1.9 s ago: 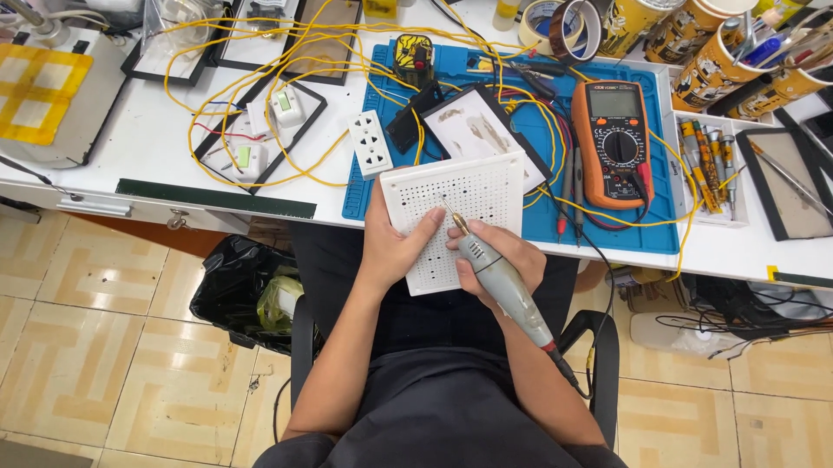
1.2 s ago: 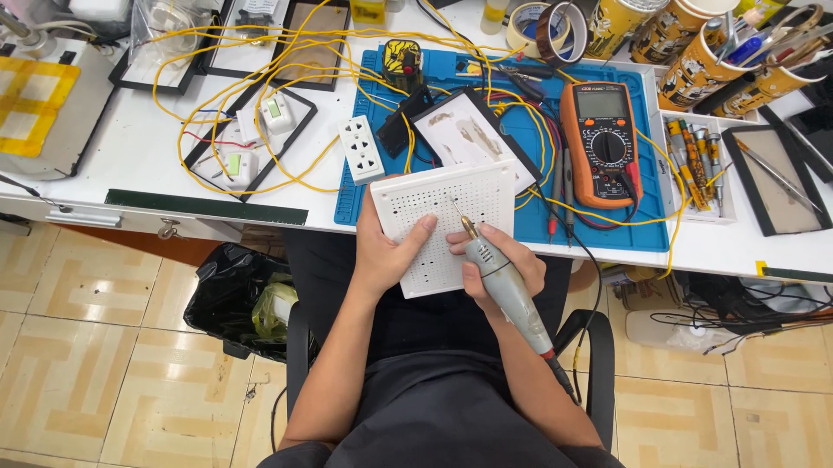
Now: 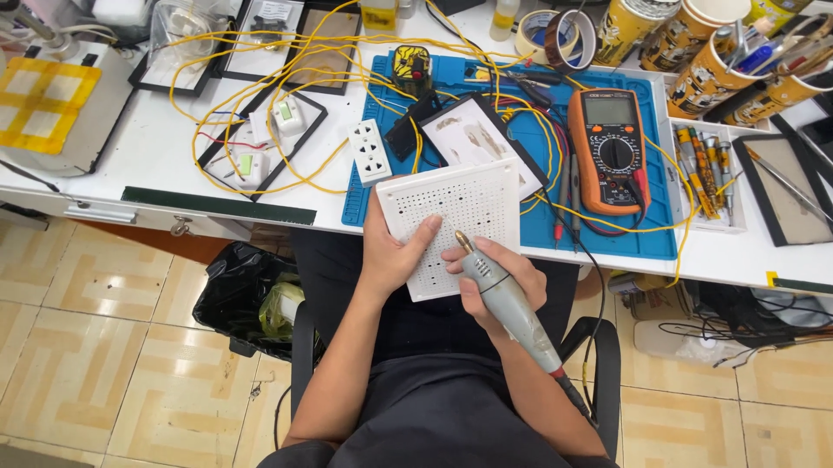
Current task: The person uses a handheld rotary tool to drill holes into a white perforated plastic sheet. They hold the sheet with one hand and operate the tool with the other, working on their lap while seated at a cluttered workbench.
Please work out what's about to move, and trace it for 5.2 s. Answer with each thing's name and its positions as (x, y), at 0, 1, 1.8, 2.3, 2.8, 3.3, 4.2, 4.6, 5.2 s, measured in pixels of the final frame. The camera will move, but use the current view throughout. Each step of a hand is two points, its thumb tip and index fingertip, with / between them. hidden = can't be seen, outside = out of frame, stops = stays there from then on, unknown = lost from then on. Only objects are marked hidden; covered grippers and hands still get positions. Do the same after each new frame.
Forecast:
grey corded rotary tool: (509, 307) (463, 307) (440, 295) (431, 302) (456, 335) (454, 307) (456, 297) (451, 292) (449, 289)
left hand: (434, 217)/(406, 183) (435, 220)/(402, 178) (444, 226)/(407, 176) (444, 231)/(408, 177) (430, 212)/(402, 174) (431, 215)/(401, 175) (429, 216)/(399, 174) stops
right hand: (460, 272)/(478, 239) (419, 269)/(440, 239) (402, 254)/(414, 222) (397, 256)/(409, 223) (412, 282)/(430, 252) (408, 264)/(429, 235) (414, 251)/(434, 222) (409, 250)/(430, 219) (408, 248)/(425, 217)

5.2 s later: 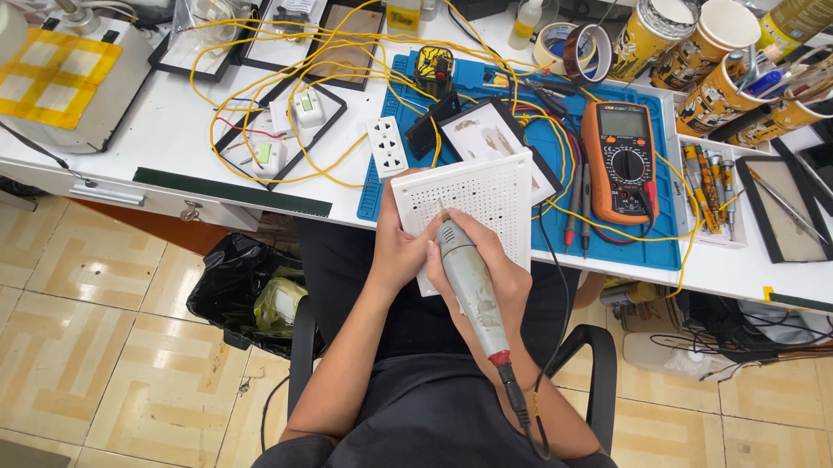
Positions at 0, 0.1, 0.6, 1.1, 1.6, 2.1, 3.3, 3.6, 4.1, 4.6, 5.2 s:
grey corded rotary tool: (471, 286) (470, 285) (471, 286) (470, 283) (480, 292) (516, 323) (495, 272) (490, 274) (489, 275) (486, 278) (541, 361)
left hand: (442, 212)/(417, 167) (442, 212)/(417, 167) (441, 213)/(416, 167) (442, 212)/(416, 167) (445, 218)/(423, 173) (445, 202)/(415, 164) (447, 210)/(416, 167) (448, 207)/(417, 163) (448, 206)/(419, 165) (446, 208)/(416, 165) (459, 244)/(428, 200)
right hand: (432, 244)/(452, 214) (431, 244)/(451, 214) (429, 244)/(451, 213) (430, 242)/(451, 213) (438, 250)/(458, 221) (457, 269)/(479, 239) (448, 234)/(468, 203) (442, 237)/(465, 205) (444, 239)/(467, 205) (442, 236)/(464, 205) (478, 308)/(509, 268)

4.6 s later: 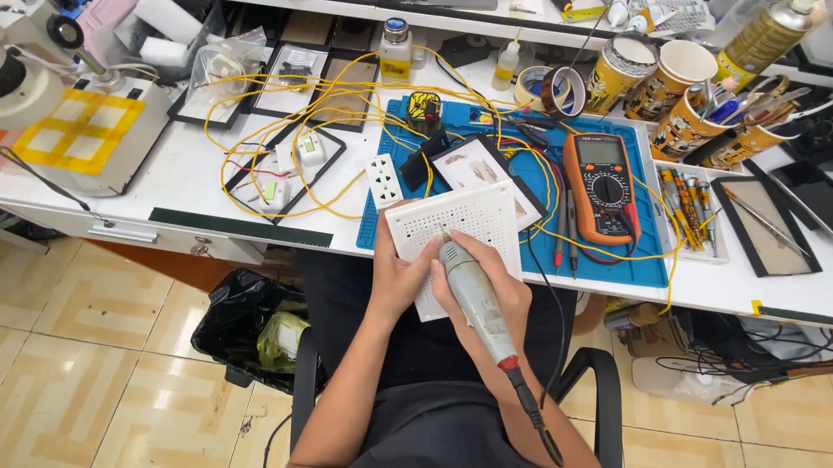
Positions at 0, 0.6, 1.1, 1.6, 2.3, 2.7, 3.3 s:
grey corded rotary tool: (476, 299) (529, 374) (520, 355) (525, 353) (520, 350) (519, 349) (516, 354)
left hand: (439, 237)/(410, 198) (451, 269)/(420, 229) (443, 257)/(406, 215) (443, 257)/(407, 218) stops
right hand: (434, 261)/(453, 232) (469, 326)/(495, 288) (463, 308)/(480, 272) stops

